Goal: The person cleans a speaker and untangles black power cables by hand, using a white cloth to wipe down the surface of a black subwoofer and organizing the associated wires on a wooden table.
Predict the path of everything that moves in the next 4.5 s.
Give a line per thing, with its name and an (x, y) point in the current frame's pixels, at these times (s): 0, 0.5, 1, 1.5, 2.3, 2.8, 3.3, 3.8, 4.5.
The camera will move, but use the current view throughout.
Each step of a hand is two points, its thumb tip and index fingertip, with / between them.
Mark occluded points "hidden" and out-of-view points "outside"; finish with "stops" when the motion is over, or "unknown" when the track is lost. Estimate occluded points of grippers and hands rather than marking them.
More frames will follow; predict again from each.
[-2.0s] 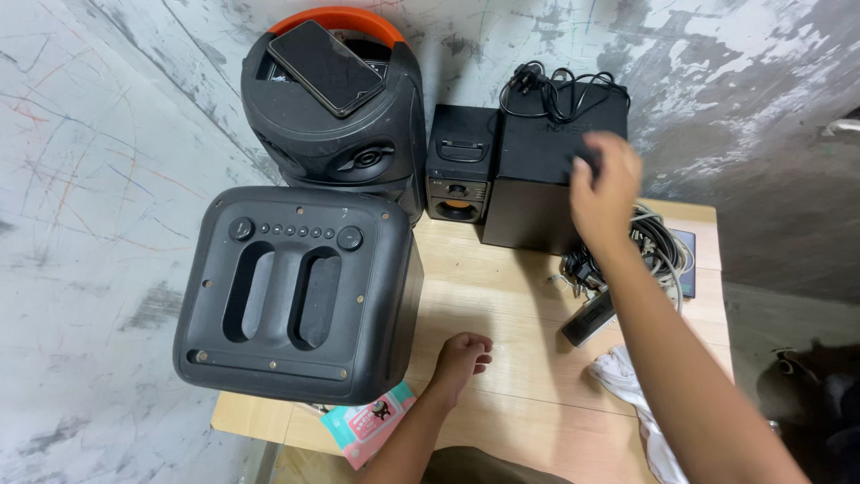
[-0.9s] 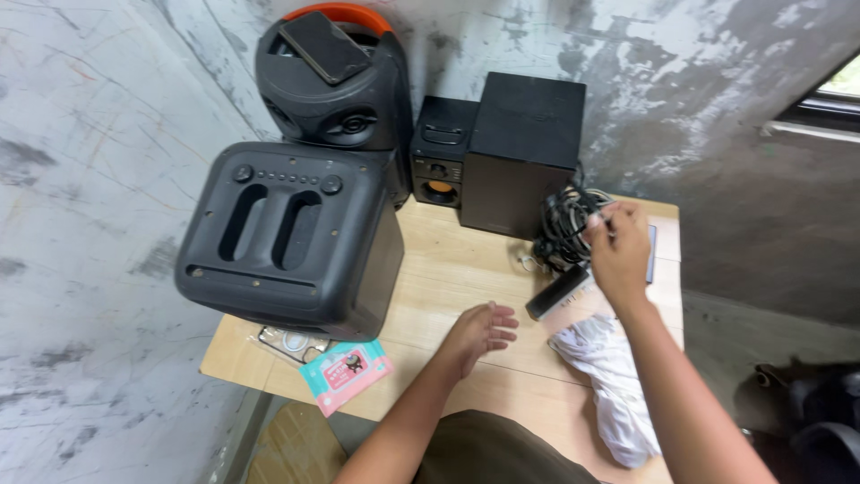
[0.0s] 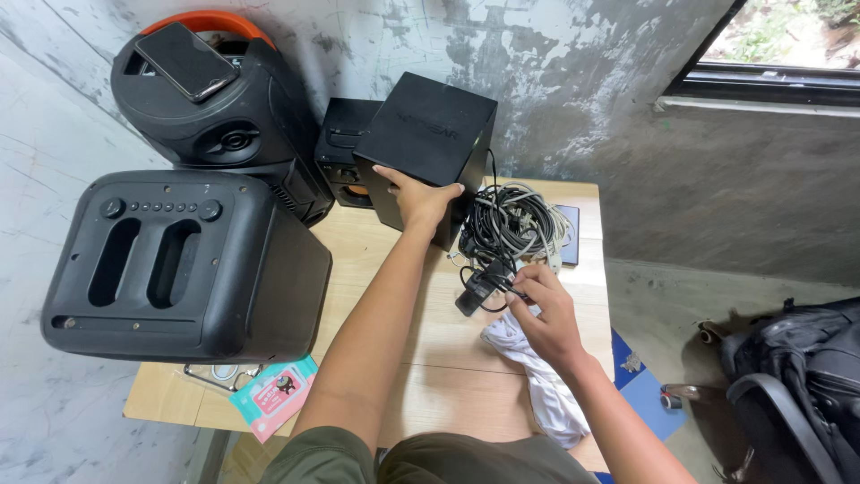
black cube subwoofer: (426, 148) (421, 159) (419, 150) (421, 154) (376, 201) (364, 209) stops
black power cord with plug: (492, 282) (473, 294) (500, 181) (482, 107) (418, 156) (427, 224) (452, 334) (438, 349) (426, 383)
left hand: (460, 188)/(371, 168) (462, 242)/(421, 239) (382, 148)/(346, 141) (374, 166)/(343, 161) (304, 209)/(283, 197) (311, 289)/(305, 274) (431, 320)/(438, 318) (443, 336)/(447, 365) (363, 406)/(354, 445)
right hand: (510, 297)/(512, 292) (495, 310)/(496, 309) (509, 171)/(515, 168) (509, 81)/(500, 94) (444, 137)/(435, 147) (455, 221)/(438, 228) (480, 355)/(473, 361) (483, 390)/(481, 352) (451, 279)/(439, 280)

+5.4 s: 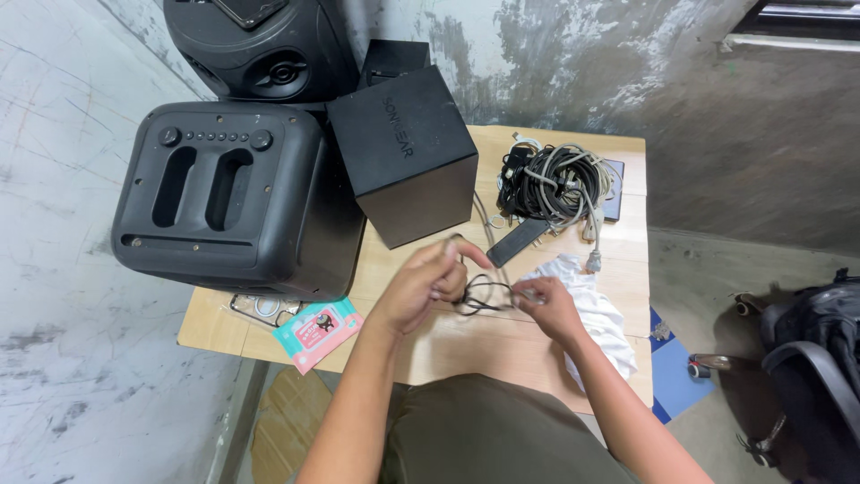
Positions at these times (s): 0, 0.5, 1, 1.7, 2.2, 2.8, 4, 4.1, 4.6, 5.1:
black power cord with plug: (481, 292) (473, 286) (493, 269) (472, 250) (482, 296) (490, 311) (466, 285) (467, 289) (507, 313) (505, 297)
left hand: (452, 242)/(483, 266) (436, 242)/(429, 231) (474, 268)/(479, 270) (409, 243)/(421, 247) (468, 253)/(474, 271) (439, 249)/(450, 263) (348, 243)/(363, 239) (361, 229)/(377, 230) (516, 307)/(511, 301) (467, 254)/(475, 264)
right hand: (517, 300)/(516, 287) (489, 263)/(483, 276) (520, 254)/(507, 262) (544, 263)/(539, 261) (476, 282)/(482, 258) (518, 290)/(513, 301) (574, 280)/(569, 280) (555, 299)/(547, 295) (546, 305)/(540, 295) (544, 294)/(547, 293)

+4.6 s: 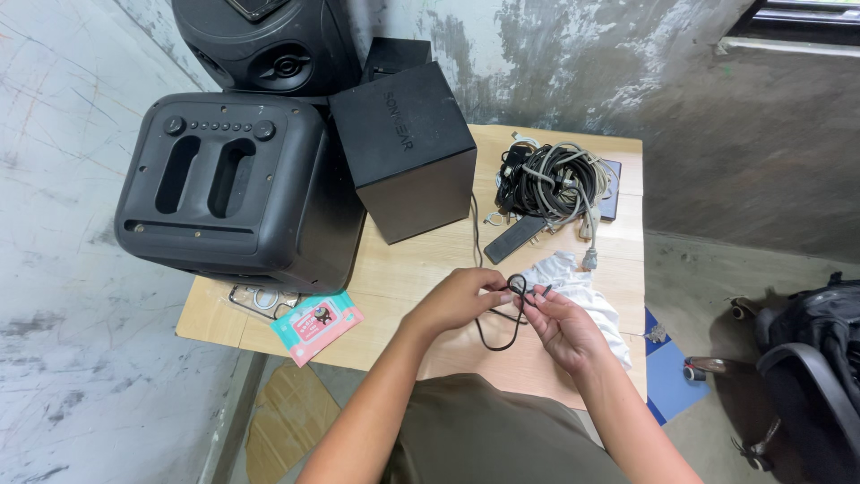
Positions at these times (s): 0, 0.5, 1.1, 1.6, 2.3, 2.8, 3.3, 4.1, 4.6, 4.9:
black power cord with plug: (503, 307) (500, 289) (466, 261) (475, 270) (472, 267) (459, 236) (485, 274) (493, 298) (531, 286) (503, 281)
left hand: (511, 299)/(506, 293) (463, 247)/(471, 256) (370, 225)/(391, 210) (460, 231)/(489, 224) (452, 238)/(476, 234) (419, 218)/(432, 233) (402, 225)/(419, 230) (441, 279)/(453, 280) (529, 331)/(527, 320) (475, 313)/(464, 291)
right hand: (541, 300)/(535, 290) (539, 287)/(541, 286) (623, 283)/(616, 286) (491, 269)/(479, 252) (473, 249)/(481, 250) (497, 259)/(487, 248) (666, 332)/(655, 336) (565, 295)/(557, 296) (612, 234)/(604, 226) (611, 244)/(605, 238)

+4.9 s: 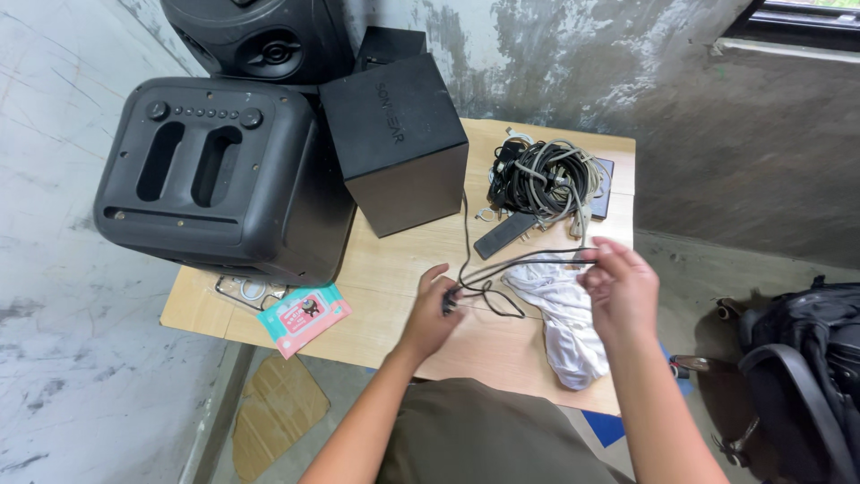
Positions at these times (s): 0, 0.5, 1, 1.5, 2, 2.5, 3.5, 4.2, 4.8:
black power cord with plug: (494, 280) (484, 319) (491, 305) (488, 289) (455, 290) (476, 299) (470, 334) (510, 344) (531, 344)
white cloth: (567, 320) (567, 309) (551, 309) (534, 282) (491, 288) (498, 302) (533, 326) (584, 365) (598, 366)
left hand: (466, 311)/(456, 288) (422, 297)/(439, 296) (478, 301)/(485, 289) (497, 307)/(503, 287) (455, 296)/(468, 299) (496, 322)/(494, 329) (536, 374)/(526, 373) (597, 413)/(581, 406) (617, 407)/(602, 403)
right hand: (603, 246)/(597, 239) (562, 354)/(567, 329) (556, 305)/(548, 292) (502, 311)/(517, 292) (459, 313)/(472, 298) (505, 331)/(500, 311) (560, 352)/(546, 341) (619, 391)/(600, 369) (618, 393)/(599, 373)

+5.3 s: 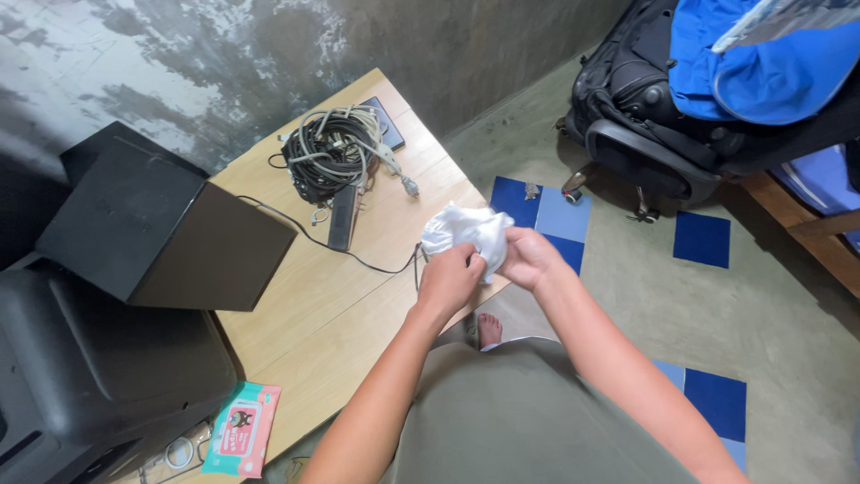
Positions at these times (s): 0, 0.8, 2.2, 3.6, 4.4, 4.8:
black power cord with plug: (411, 263) (365, 274) (328, 288) (315, 293) (332, 284) (319, 373)
white cloth: (468, 234) (389, 249) (351, 242) (332, 243) (351, 195) (311, 241)
left hand: (479, 258)/(476, 261) (374, 284)/(385, 295) (307, 323)/(320, 339) (304, 303)/(319, 306) (299, 313)/(311, 328) (309, 293)/(324, 302)
right hand: (494, 229)/(478, 223) (398, 227)/(381, 230) (348, 214)/(334, 211) (340, 222)/(327, 219) (364, 193)/(347, 182) (334, 224)/(317, 221)

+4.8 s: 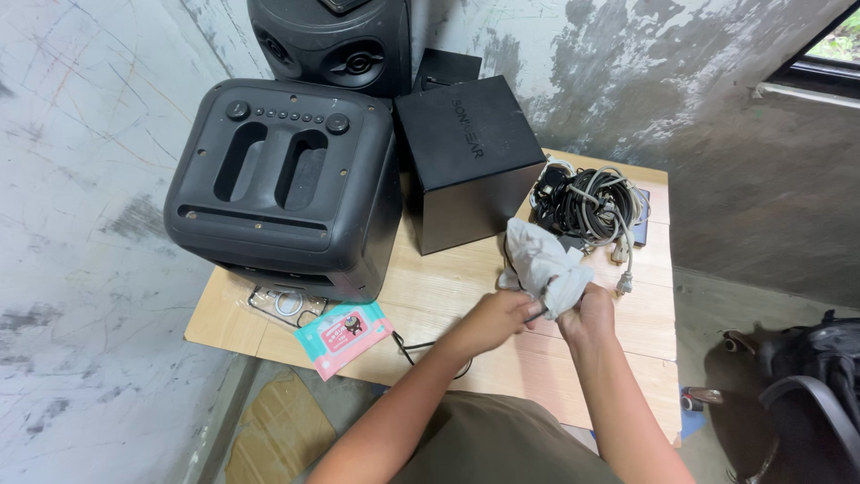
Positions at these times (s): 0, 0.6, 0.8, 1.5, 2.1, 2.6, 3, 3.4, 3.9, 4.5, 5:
black power cord with plug: (464, 360) (459, 349) (465, 330) (468, 338) (427, 348) (532, 335) (523, 380) (541, 321) (524, 308) (553, 322) (535, 307)
white cloth: (544, 266) (592, 294) (652, 299) (556, 334) (547, 305) (549, 311) (536, 329) (526, 331) (517, 329) (546, 323) (549, 312)
left hand: (537, 308)/(533, 322) (502, 285)/(513, 290) (471, 266)/(483, 261) (503, 276)/(513, 275) (543, 309)/(533, 318) (544, 312)/(534, 324) (534, 277)/(531, 285) (525, 246)/(536, 248) (540, 243)/(550, 255) (564, 301)/(543, 315) (502, 320)/(514, 299)
right hand: (578, 274)/(566, 259) (645, 295)/(640, 279) (751, 313)/(720, 283) (569, 303)/(546, 295) (562, 273)/(547, 269) (568, 273)/(561, 286) (529, 295)/(543, 312) (553, 301)/(530, 296) (524, 304)/(511, 283) (562, 271)/(553, 281) (586, 265)/(574, 269)

